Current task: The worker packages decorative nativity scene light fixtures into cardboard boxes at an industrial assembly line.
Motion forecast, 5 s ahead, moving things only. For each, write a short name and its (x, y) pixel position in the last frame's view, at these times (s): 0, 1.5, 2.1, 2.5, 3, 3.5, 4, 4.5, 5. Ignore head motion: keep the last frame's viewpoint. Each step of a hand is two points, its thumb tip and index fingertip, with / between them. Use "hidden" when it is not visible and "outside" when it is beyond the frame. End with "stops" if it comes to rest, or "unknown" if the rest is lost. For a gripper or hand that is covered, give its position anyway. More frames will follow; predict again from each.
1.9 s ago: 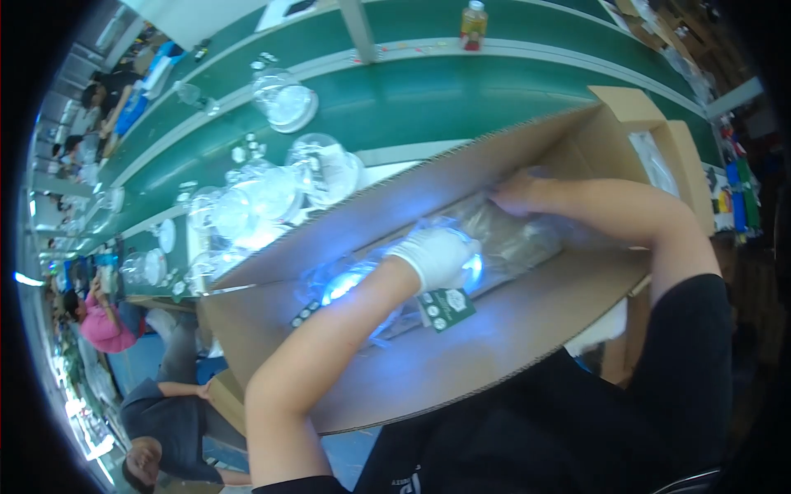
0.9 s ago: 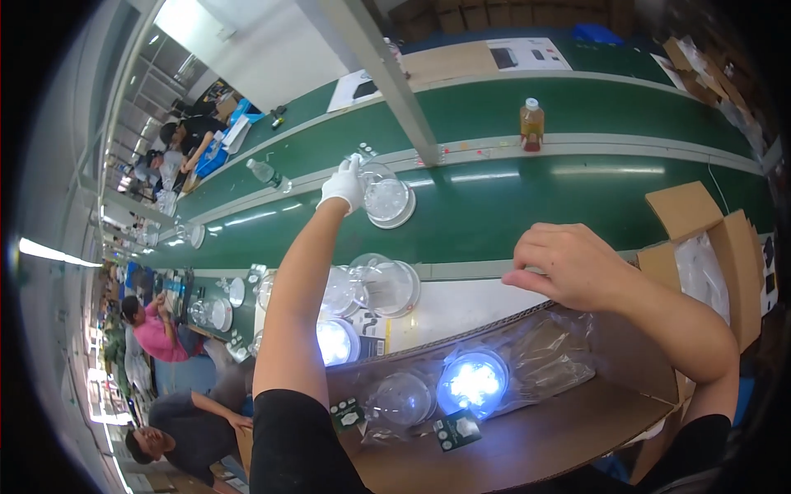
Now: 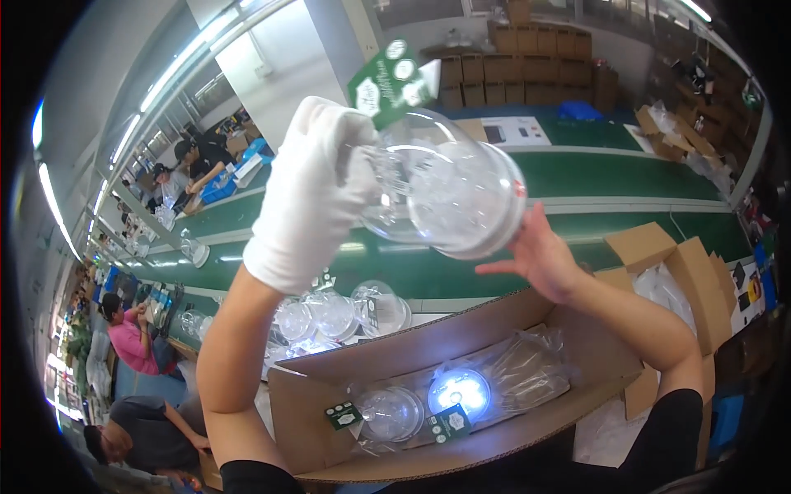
clear nativity cloche with green tag: (445, 183) (578, 283) (494, 302) (452, 345) (516, 351) (424, 341) (425, 352) (557, 353) (548, 348)
left hand: (356, 144)/(360, 143) (588, 370)/(627, 335) (474, 398)/(518, 385) (479, 391)/(498, 255) (503, 253)/(522, 213) (358, 271)/(368, 238) (312, 271)/(326, 245) (498, 285)/(489, 296) (530, 326)/(519, 329)
right hand: (536, 199)/(492, 196) (597, 329)/(570, 306) (578, 332)/(565, 312) (582, 339)/(529, 322) (585, 341)/(533, 329) (441, 441)/(447, 401) (469, 447)/(486, 424) (613, 387)/(607, 390) (601, 365)/(606, 364)

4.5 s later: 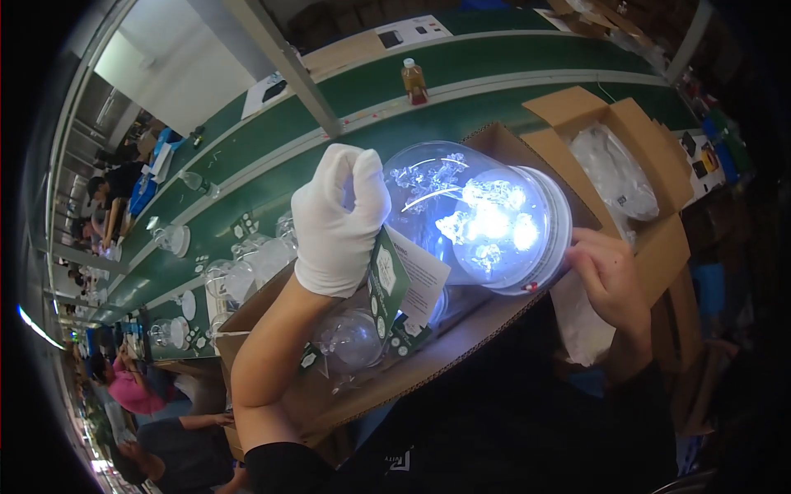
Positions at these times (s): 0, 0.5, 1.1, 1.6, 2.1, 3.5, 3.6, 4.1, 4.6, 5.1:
clear nativity cloche with green tag: (470, 216) (474, 225) (480, 246) (484, 257) (493, 265) (480, 245) (479, 246) (472, 254) stops
left hand: (376, 156)/(374, 172) (453, 202)/(441, 208) (485, 250)/(474, 249) (495, 268)/(498, 264) (502, 278)/(499, 272) (477, 240)/(466, 241) (481, 245)/(470, 248) (473, 258)/(467, 254) (472, 257)/(472, 249) (486, 260)/(482, 251)
right hand: (570, 254)/(565, 258) (549, 230)/(556, 229) (546, 217)/(549, 217) (485, 230)/(480, 235) (475, 230)/(470, 233) (519, 230)/(519, 233) (519, 232)/(519, 234) (531, 267)/(531, 266) (542, 272)/(539, 263) (541, 272)/(540, 267)

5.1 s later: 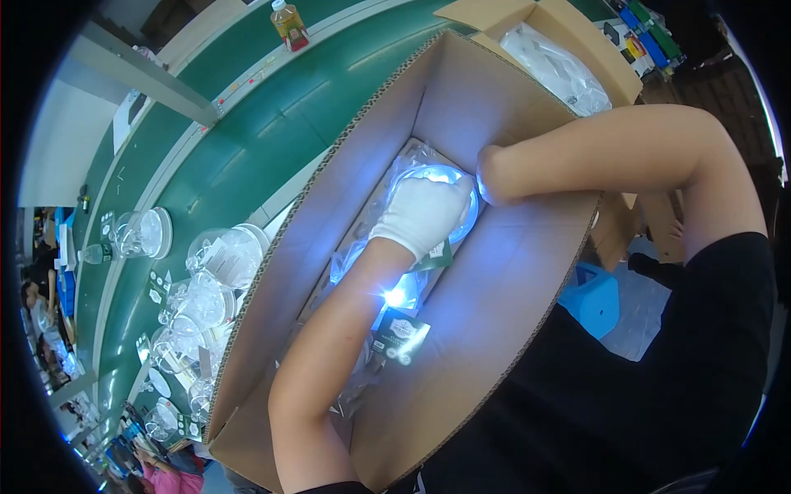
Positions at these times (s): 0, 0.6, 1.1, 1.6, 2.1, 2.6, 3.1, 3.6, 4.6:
clear nativity cloche with green tag: (439, 204) (434, 205) (376, 241) stops
clear plastic bag: (556, 72) (556, 72) (566, 76) (642, 81) (635, 124) (618, 121) (605, 110) (594, 100) (415, 46)
left hand: (461, 199)/(451, 190) (460, 216)/(445, 201) (451, 287)/(441, 264) (658, 149)/(631, 87) (640, 104)/(594, 99) (632, 126)/(613, 120) (634, 102)/(606, 120) (575, 57)/(559, 68) outside
right hand: (518, 191)/(512, 186) (562, 82)/(578, 61) (601, 72)/(602, 74) (652, 91)/(648, 92) (665, 92)/(670, 104) (650, 93)/(652, 80) (652, 127)/(642, 116) (644, 115)/(645, 113) (508, 84)/(498, 74)

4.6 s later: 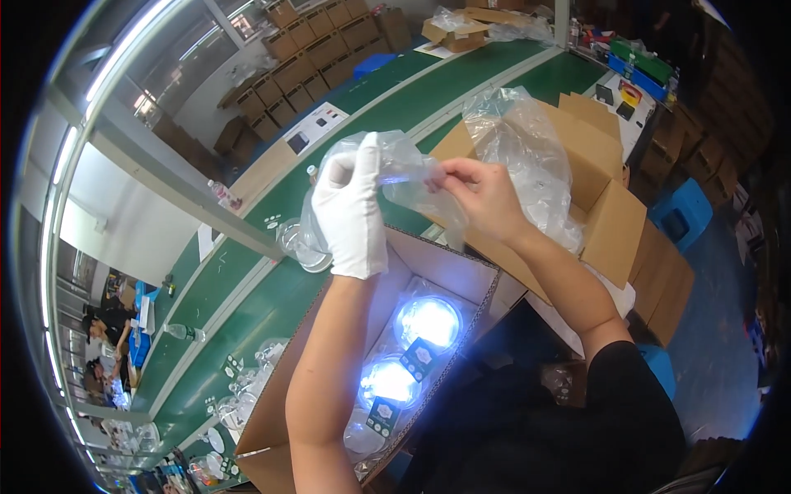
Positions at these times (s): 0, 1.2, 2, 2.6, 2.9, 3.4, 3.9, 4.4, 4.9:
clear nativity cloche with green tag: (303, 242) (303, 242) (330, 215) (370, 193) (372, 169) (377, 160) (359, 175) stops
clear plastic bag: (393, 179) (317, 281) (274, 403) (288, 414) (294, 429) (292, 413) (273, 410) (258, 401) (327, 373)
left hand: (376, 145)/(380, 156) (196, 388)/(203, 396) (223, 446)/(230, 448) (284, 493)/outside outside (278, 476)/(278, 485) (272, 459)/(268, 455) (234, 462)/(228, 462) (303, 457)/(298, 447)
right hand: (439, 181)/(435, 179) (560, 194)/(556, 189) (320, 218)/(317, 207) (369, 166)/(362, 162) (367, 146)/(366, 140) (364, 139)/(375, 131) (285, 315)/(237, 312) (267, 302)/(248, 301) (415, 284)/(408, 292)

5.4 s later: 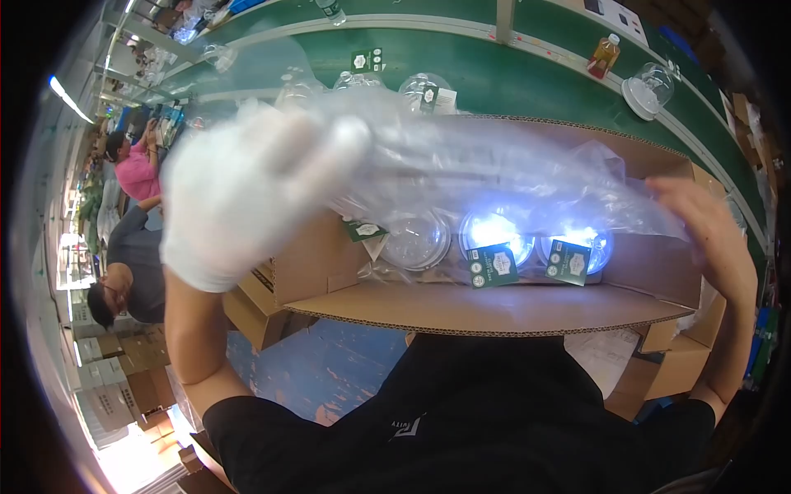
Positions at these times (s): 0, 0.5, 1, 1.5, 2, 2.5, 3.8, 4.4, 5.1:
clear plastic bag: (482, 173) (485, 184) (470, 191) (483, 211) (493, 236) (490, 238) (487, 243) (471, 237) (482, 237)
left hand: (312, 172)/(343, 142) (389, 188)/(405, 177) (388, 220)/(394, 207) (385, 260)/(405, 241) (348, 268)/(378, 265) (383, 258)/(395, 193) (377, 292)/(376, 274) (341, 227)/(348, 215) (376, 232)/(392, 205)
right hand: (680, 225)/(664, 208) (497, 289)/(455, 271) (414, 295)/(408, 285) (588, 243)/(585, 230) (603, 306)/(599, 287) (602, 270)/(584, 203) (601, 269)/(592, 217) (606, 270)/(579, 202) (609, 243)/(579, 199)

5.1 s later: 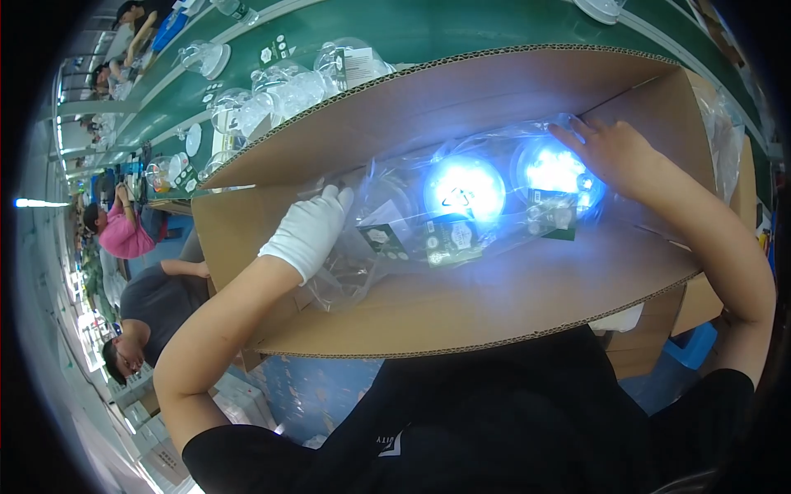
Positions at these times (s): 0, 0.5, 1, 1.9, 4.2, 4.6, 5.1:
clear plastic bag: (445, 204) (441, 213) (438, 210) (455, 198) (335, 325) hidden hidden
left hand: (330, 228)/(339, 194) (327, 214)/(337, 196) (360, 243)/(365, 207) (391, 293)/(412, 277) (365, 290)/(364, 281) (331, 315)/(326, 265) (357, 217)/(373, 191)
right hand: (604, 176)/(555, 130) (516, 263)/(491, 222) (518, 239)/(503, 205) (584, 209)/(542, 145) (389, 389)/(480, 396) unknown

